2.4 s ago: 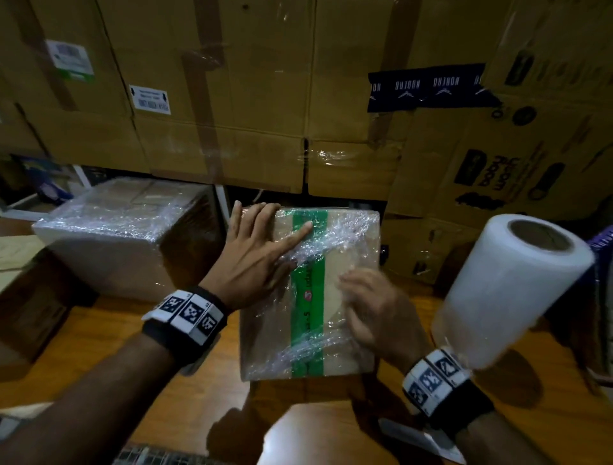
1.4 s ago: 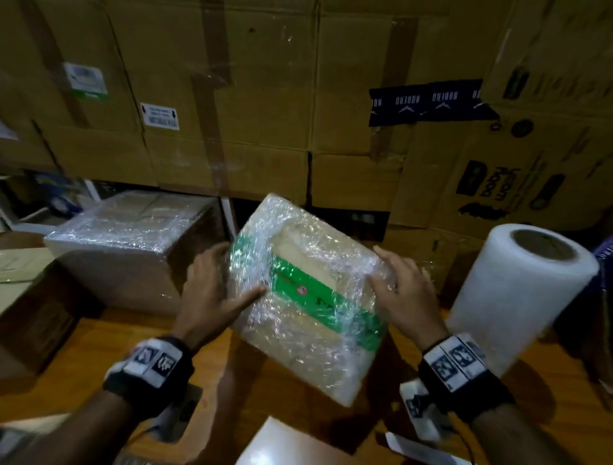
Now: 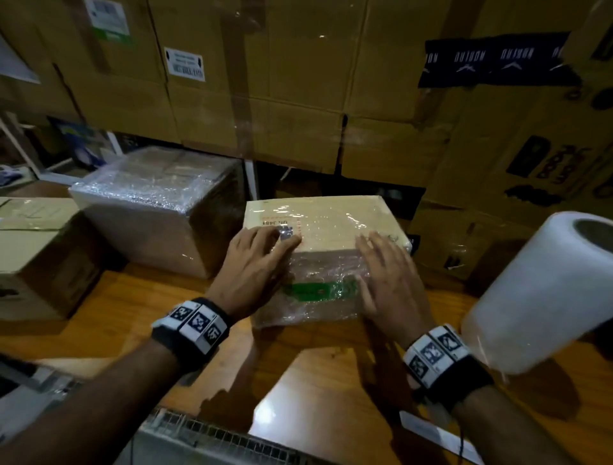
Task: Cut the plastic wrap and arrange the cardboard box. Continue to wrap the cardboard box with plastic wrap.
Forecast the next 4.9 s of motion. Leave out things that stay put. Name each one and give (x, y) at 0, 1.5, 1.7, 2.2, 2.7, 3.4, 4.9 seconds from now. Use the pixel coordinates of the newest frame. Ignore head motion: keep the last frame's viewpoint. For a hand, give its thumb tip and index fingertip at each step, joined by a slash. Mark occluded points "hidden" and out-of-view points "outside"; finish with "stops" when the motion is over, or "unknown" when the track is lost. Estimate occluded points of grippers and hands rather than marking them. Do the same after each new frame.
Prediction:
cardboard box with green tape: (324, 259) (325, 284) (324, 284) (325, 284) (331, 288) (333, 286) (365, 257)
roll of plastic wrap: (546, 291) (546, 291) (546, 291) (546, 291) (546, 291) (546, 291) (569, 297)
left hand: (292, 276)/(294, 235) (304, 250)/(306, 208) (303, 249)/(304, 207) (302, 252)/(309, 223) (304, 255)/(311, 224) (312, 261)/(303, 224) (369, 286)/(367, 210)
right hand: (356, 280)/(361, 237) (351, 286)/(342, 239) (355, 299)/(343, 270) (348, 285)/(367, 241) (340, 323)/(330, 291) (388, 326)/(428, 304) (556, 280)/(579, 237)

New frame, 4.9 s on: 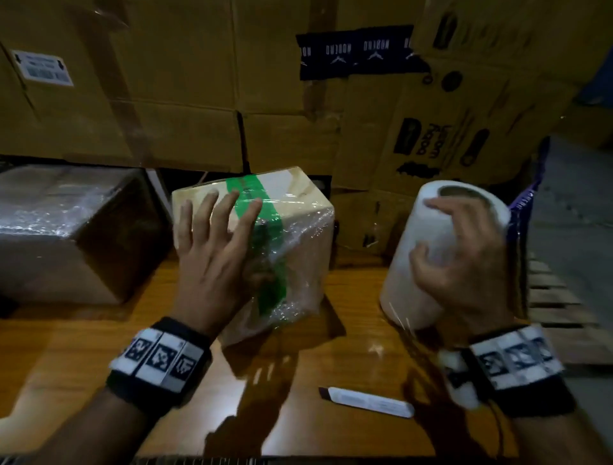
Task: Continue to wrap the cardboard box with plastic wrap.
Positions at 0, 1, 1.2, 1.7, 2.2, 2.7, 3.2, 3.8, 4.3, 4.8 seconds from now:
cardboard box with green tape: (261, 251) (243, 243) (243, 243) (244, 242) (239, 239) (230, 242) (235, 242) (230, 238) (240, 239) (242, 238)
roll of plastic wrap: (441, 254) (431, 258) (413, 258) (362, 257) stops
left hand: (270, 278)/(252, 205) (380, 309)/(373, 313) (334, 304)/(332, 307) (252, 301)/(251, 306) (233, 308)/(238, 303) (231, 305)/(235, 300) (231, 303)/(235, 299) (238, 291)/(204, 267) (246, 249)/(244, 188) (247, 256)/(251, 192)
right hand: (415, 242)/(425, 202) (420, 241)/(439, 225) (400, 231)/(421, 218) (324, 220)/(358, 215) (302, 262)/(296, 252) (255, 218)/(268, 221) (264, 264)/(265, 259) (260, 245)/(269, 236) (272, 276)/(275, 269) (239, 326)/(267, 305)

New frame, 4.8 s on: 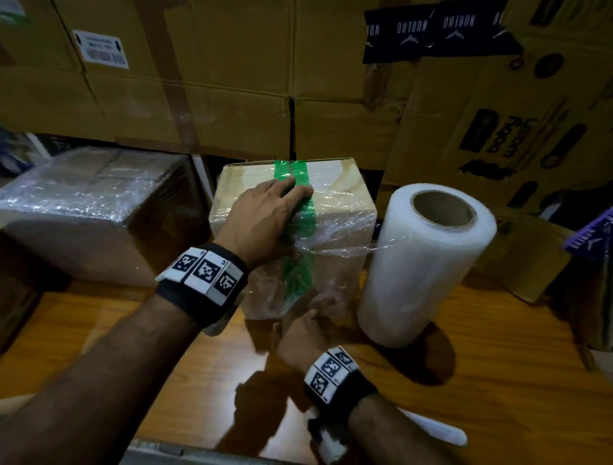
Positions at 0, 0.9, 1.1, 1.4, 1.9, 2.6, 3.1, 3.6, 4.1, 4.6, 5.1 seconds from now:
cardboard box with green tape: (297, 238) (292, 237) (296, 244) (293, 253) (287, 257) (290, 264) (284, 260) (280, 255) (281, 262) stops
roll of plastic wrap: (421, 264) (415, 267) (413, 265) (413, 262) (419, 252) (400, 256) (393, 247) (394, 242) (390, 235) (387, 238) (392, 238)
left hand: (298, 256)/(306, 187) (361, 247)/(371, 184) (349, 264)/(367, 203) (336, 285)/(363, 230) (364, 275)/(353, 201) (318, 273)/(330, 197) (363, 263)/(338, 213) (315, 268)/(302, 183) (264, 288)/(290, 215) (316, 245)/(301, 198) (384, 249)/(355, 202)
right hand: (282, 325)/(310, 306) (430, 280)/(439, 221) (421, 272)/(439, 234) (410, 257)/(436, 229) (410, 238)/(446, 223) (391, 229)/(423, 227) (373, 226)/(394, 200) (392, 230)/(402, 203) (384, 215)/(412, 205) (376, 205)/(393, 196) (398, 225)/(410, 206)

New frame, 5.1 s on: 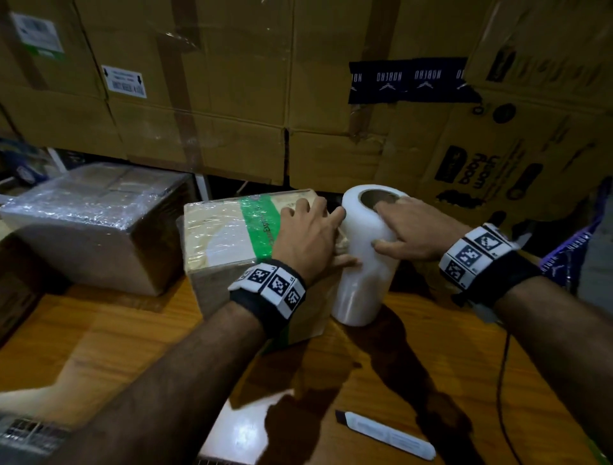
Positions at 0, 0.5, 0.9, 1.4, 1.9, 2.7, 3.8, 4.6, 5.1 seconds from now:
cardboard box with green tape: (262, 268) (240, 270) (236, 266) (263, 263) (255, 266) (234, 263) (237, 259) (224, 255) (218, 251)
roll of plastic wrap: (369, 255) (369, 260) (363, 257) (351, 261) (352, 263) (359, 257) (355, 260) (351, 265) (351, 265)
left hand: (358, 263)/(335, 221) (315, 281)/(311, 241) (300, 282)/(299, 230) (236, 286)/(272, 243) (328, 266)/(307, 240) (282, 268)/(280, 214) (278, 260)/(274, 207) (283, 251)/(270, 208) (279, 255)/(268, 217)
right hand: (371, 242)/(383, 227) (334, 249)/(374, 226) (338, 238)/(368, 221) (335, 238)/(361, 229) (358, 248)/(369, 235) (351, 244)/(371, 235) (343, 246)/(371, 235) (321, 220)/(324, 216) (310, 233)/(320, 223)

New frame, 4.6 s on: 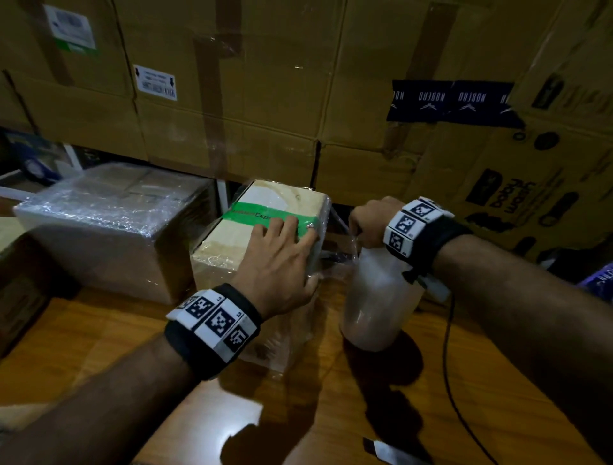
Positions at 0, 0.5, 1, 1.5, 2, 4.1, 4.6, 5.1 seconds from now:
cardboard box with green tape: (262, 272) (255, 267) (262, 269) (263, 271) (275, 276) (229, 271) (227, 281) (231, 286)
roll of plastic wrap: (383, 283) (383, 283) (383, 283) (383, 283) (388, 282) (401, 277) (399, 274) (396, 271)
left hand: (325, 271)/(310, 225) (321, 275)/(308, 234) (319, 274)/(314, 228) (321, 269)/(312, 227) (347, 272)/(320, 225) (298, 194)/(275, 185) (293, 225)/(275, 196) (294, 237)/(283, 211)
right hand: (356, 238)/(359, 234) (342, 251)/(354, 241) (354, 245)/(353, 243) (352, 244)/(334, 247) (368, 235)/(358, 224) (395, 280)/(404, 242) (394, 276)/(407, 240) (396, 277)/(403, 226)

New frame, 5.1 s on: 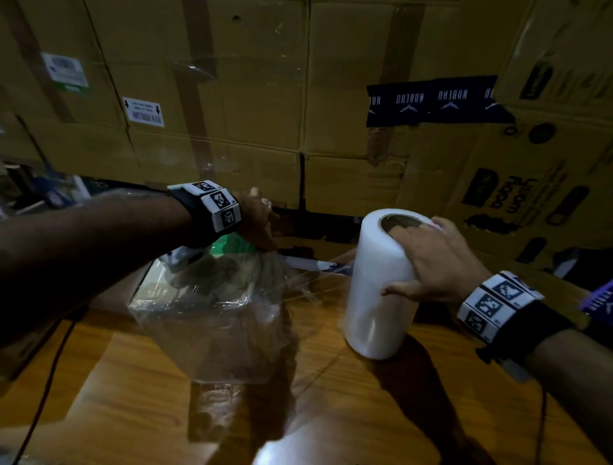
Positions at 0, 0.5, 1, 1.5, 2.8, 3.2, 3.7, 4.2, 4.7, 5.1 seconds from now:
cardboard box with green tape: (213, 305) (244, 310) (267, 312) (262, 317) (263, 325) (267, 328) (265, 323) (242, 326) (233, 325) (228, 331)
roll of plastic wrap: (386, 283) (386, 282) (389, 276) (384, 278) (386, 290) (383, 293) (380, 297) (381, 299) (370, 298) (366, 299)
left hand: (274, 253)/(266, 226) (297, 276)/(310, 257) (326, 276)/(341, 229) (289, 301)/(332, 240) (324, 317)/(325, 258) (249, 335)/(299, 291) (344, 319)/(341, 254) (321, 328)/(312, 272) (258, 345)/(273, 268) (171, 336)/(228, 290)
right hand: (379, 291)/(387, 236) (383, 288)/(393, 230) (375, 257)/(397, 236) (354, 254)/(390, 238) (366, 267)/(401, 255) (365, 269)/(406, 264) (376, 270)/(393, 263) (374, 287)/(392, 262) (365, 279)/(396, 270) (351, 267)/(393, 271)

